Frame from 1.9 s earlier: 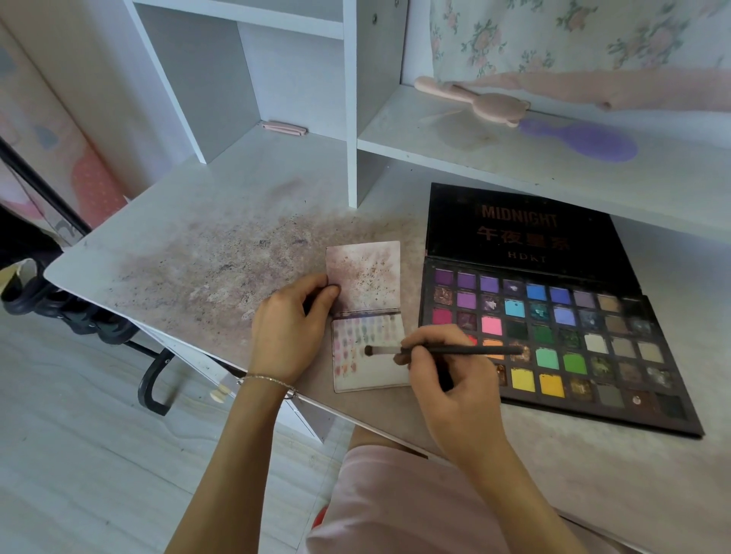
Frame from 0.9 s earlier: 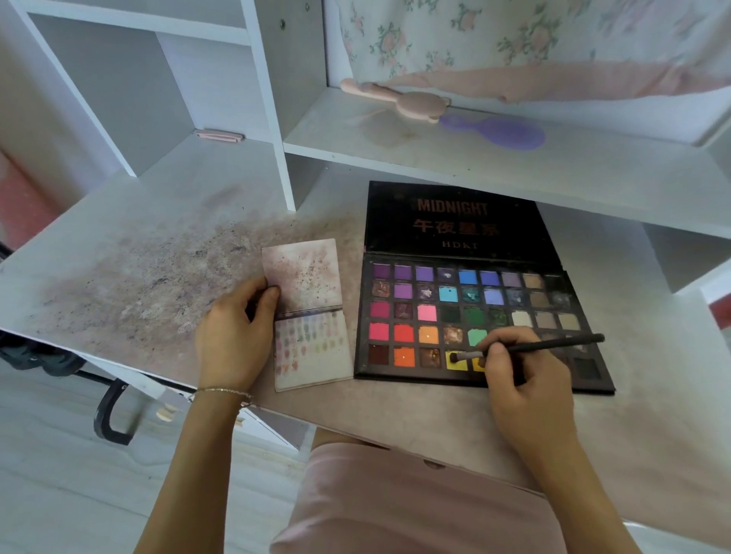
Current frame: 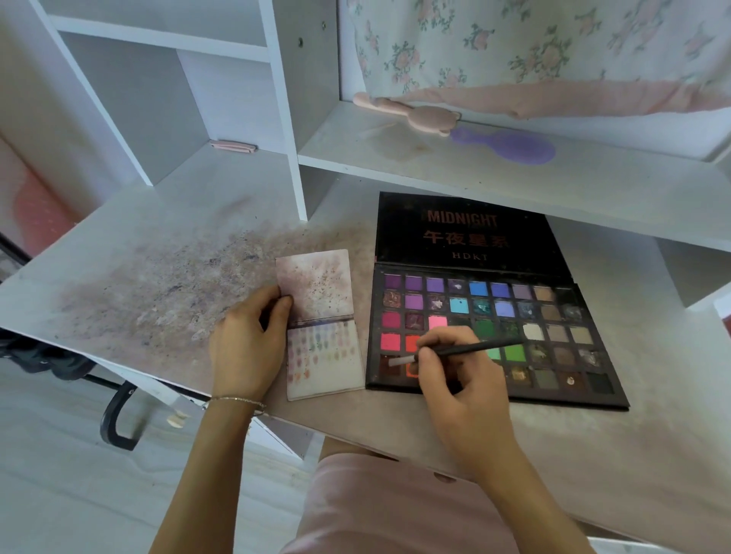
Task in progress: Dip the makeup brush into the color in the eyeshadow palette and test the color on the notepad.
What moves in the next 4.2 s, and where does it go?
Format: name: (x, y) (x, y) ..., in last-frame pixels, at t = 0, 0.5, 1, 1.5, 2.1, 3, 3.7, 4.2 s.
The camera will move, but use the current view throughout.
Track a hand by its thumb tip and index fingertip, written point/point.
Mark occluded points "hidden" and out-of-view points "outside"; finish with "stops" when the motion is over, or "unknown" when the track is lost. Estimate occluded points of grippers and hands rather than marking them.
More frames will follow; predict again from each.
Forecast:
black makeup brush: (455, 351) (368, 358) (364, 359) (365, 360) (365, 359) (574, 360) (572, 367) (545, 362)
right hand: (413, 349)/(409, 351) (336, 362)/(333, 368) (335, 363)/(332, 367) (334, 365)/(331, 368) (333, 362)/(330, 366) (520, 348)/(516, 347) (520, 363)/(518, 368) (498, 358)/(491, 361)

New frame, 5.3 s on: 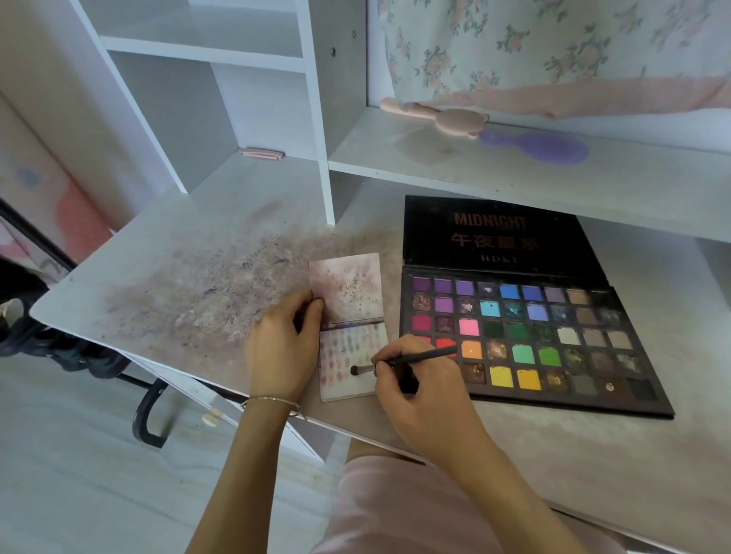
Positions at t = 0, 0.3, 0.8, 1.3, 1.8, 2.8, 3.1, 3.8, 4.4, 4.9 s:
black makeup brush: (404, 360) (404, 359) (404, 358) (419, 349) (532, 358) (645, 383) (654, 382) (458, 348) (422, 350) (421, 351)
small notepad with color swatches: (351, 326) (350, 326) (350, 325) (350, 325) (352, 324) (373, 317) (373, 317) (369, 316) stops
left hand: (316, 299)/(318, 295) (315, 297)/(318, 295) (316, 298)/(318, 293) (316, 298)/(318, 293) (393, 389)/(347, 332) (441, 395)/(435, 378) (441, 393)/(434, 378) (374, 390)/(374, 369) (354, 391)/(359, 368) (354, 392)/(359, 369)
right hand: (375, 366)/(369, 365) (374, 366)/(369, 364) (375, 366)/(369, 363) (387, 349)/(380, 348) (481, 346)/(481, 344) (588, 374)/(590, 382) (594, 371)/(598, 382) (422, 345)/(425, 351) (395, 348)/(390, 350) (396, 350)/(389, 351)

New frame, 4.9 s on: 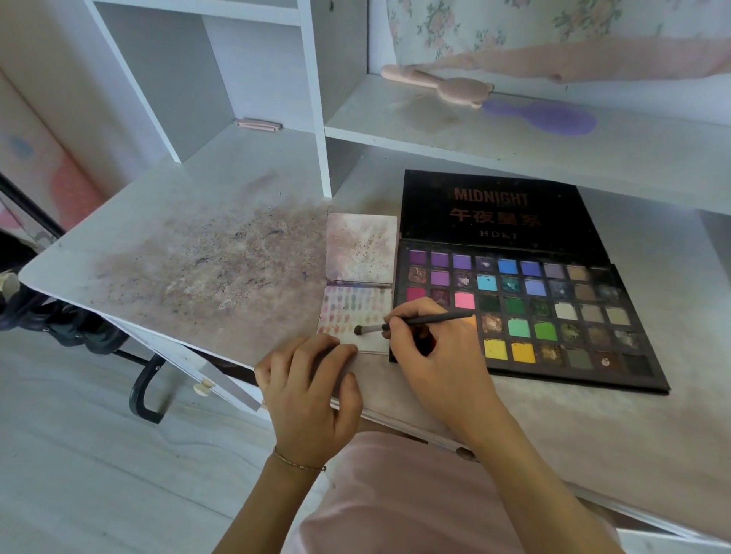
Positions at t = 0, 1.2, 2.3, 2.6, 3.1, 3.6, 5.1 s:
black makeup brush: (415, 321) (536, 336) (668, 390) (667, 393) (467, 338) (420, 329) (494, 330)
left hand: (346, 361)/(351, 339) (368, 352)/(365, 339) (393, 357)/(397, 335) (395, 359)/(399, 335) (368, 366)/(365, 346) (364, 361)/(366, 338) (369, 353)/(364, 342)
right hand: (389, 319)/(382, 320) (492, 317)/(478, 314) (603, 369)/(615, 377) (595, 365)/(607, 364) (425, 330)/(427, 330) (388, 326)/(391, 329) (459, 310)/(446, 292)

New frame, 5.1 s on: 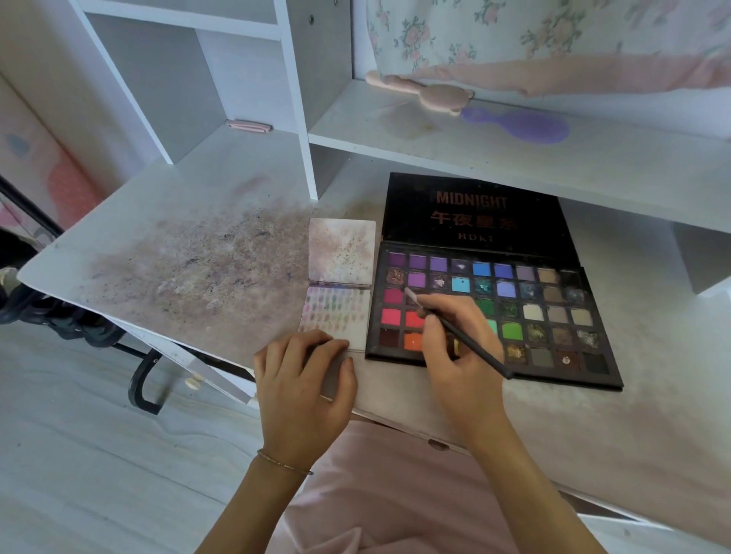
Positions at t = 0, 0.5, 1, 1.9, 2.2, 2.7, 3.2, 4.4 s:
black makeup brush: (457, 331) (624, 368) (652, 371) (586, 348) (473, 331) (402, 321) (396, 323) (552, 343)
left hand: (346, 351)/(342, 340) (377, 350)/(359, 336) (379, 351)/(360, 336) (374, 352)/(362, 337) (360, 352)/(356, 342) (339, 349)/(340, 337) (340, 349)/(341, 337) (376, 354)/(360, 333)
right hand: (426, 313)/(414, 296) (580, 342)/(574, 335) (601, 354)/(594, 356) (531, 337)/(538, 335) (434, 325)/(435, 332) (373, 318)/(370, 322) (370, 322)/(366, 325) (502, 327)/(500, 324)

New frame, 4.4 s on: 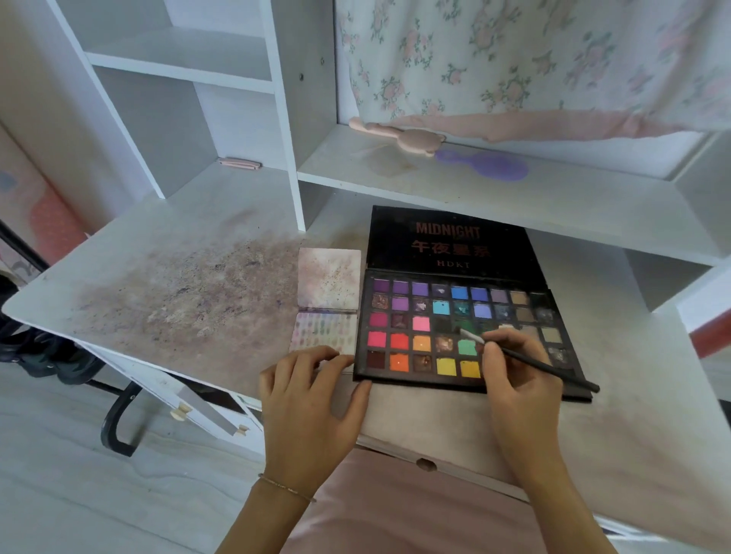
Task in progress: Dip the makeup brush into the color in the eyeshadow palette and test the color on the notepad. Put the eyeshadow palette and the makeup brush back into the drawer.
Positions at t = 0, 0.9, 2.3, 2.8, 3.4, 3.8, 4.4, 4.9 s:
black makeup brush: (524, 358) (641, 390) (399, 344) (393, 347) (392, 347) (409, 338) (431, 332) (453, 321)
small notepad with color swatches: (328, 311) (328, 311) (328, 310) (329, 310) (328, 310) (328, 310) (331, 311) (342, 343)
left hand: (364, 375)/(348, 356) (384, 375)/(355, 352) (331, 380)/(331, 362) (330, 378)/(330, 361) (330, 379)/(331, 359) (330, 380)/(331, 364) (342, 254)/(337, 227) (347, 333)/(340, 334)
right hand: (480, 345)/(477, 341) (602, 376)/(595, 377) (371, 340)/(367, 346) (368, 343)/(364, 347) (366, 344)/(362, 346) (382, 332)/(372, 326) (404, 320)/(396, 321) (430, 308)/(417, 309)

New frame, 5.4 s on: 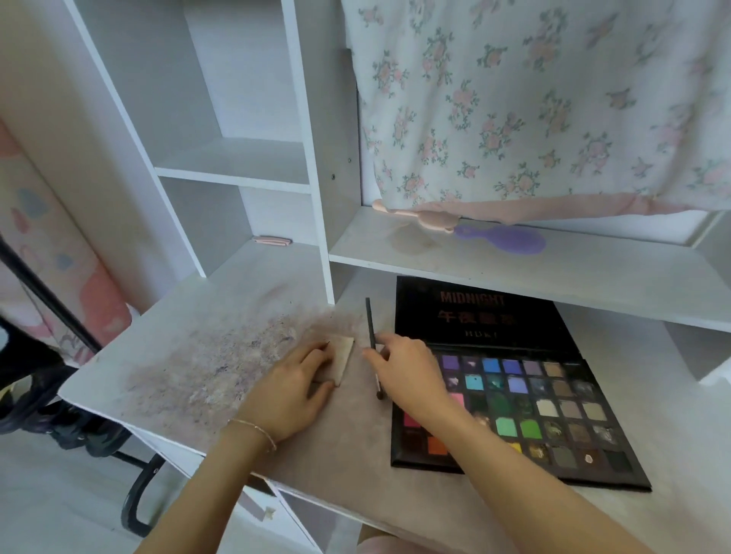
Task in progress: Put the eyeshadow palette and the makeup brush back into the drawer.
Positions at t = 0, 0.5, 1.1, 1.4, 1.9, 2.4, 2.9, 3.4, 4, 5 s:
black makeup brush: (373, 346) (358, 339) stops
small notepad with color swatches: (332, 358) (329, 337) (320, 319) stops
black eyeshadow palette: (497, 368) (497, 368) (490, 368) (490, 393) (478, 418) (476, 430) (475, 429) (481, 451) (480, 407) (485, 417)
left hand: (334, 376)/(335, 346) (327, 348)/(324, 329) (432, 447)/(408, 394) (414, 451)/(401, 428) (433, 362)/(415, 329) (426, 369)/(408, 343) (414, 361)/(405, 336) (403, 350)/(386, 322) (387, 317)/(386, 325) (454, 457)/(443, 422)
right hand: (364, 341)/(367, 330) (365, 337)/(367, 323) (563, 395)/(594, 382) (590, 447)/(592, 427) (579, 357)/(577, 343) (574, 360)/(564, 356) (559, 346)/(573, 334) (573, 367)/(576, 356) (573, 338)/(585, 317) (528, 459)/(517, 408)

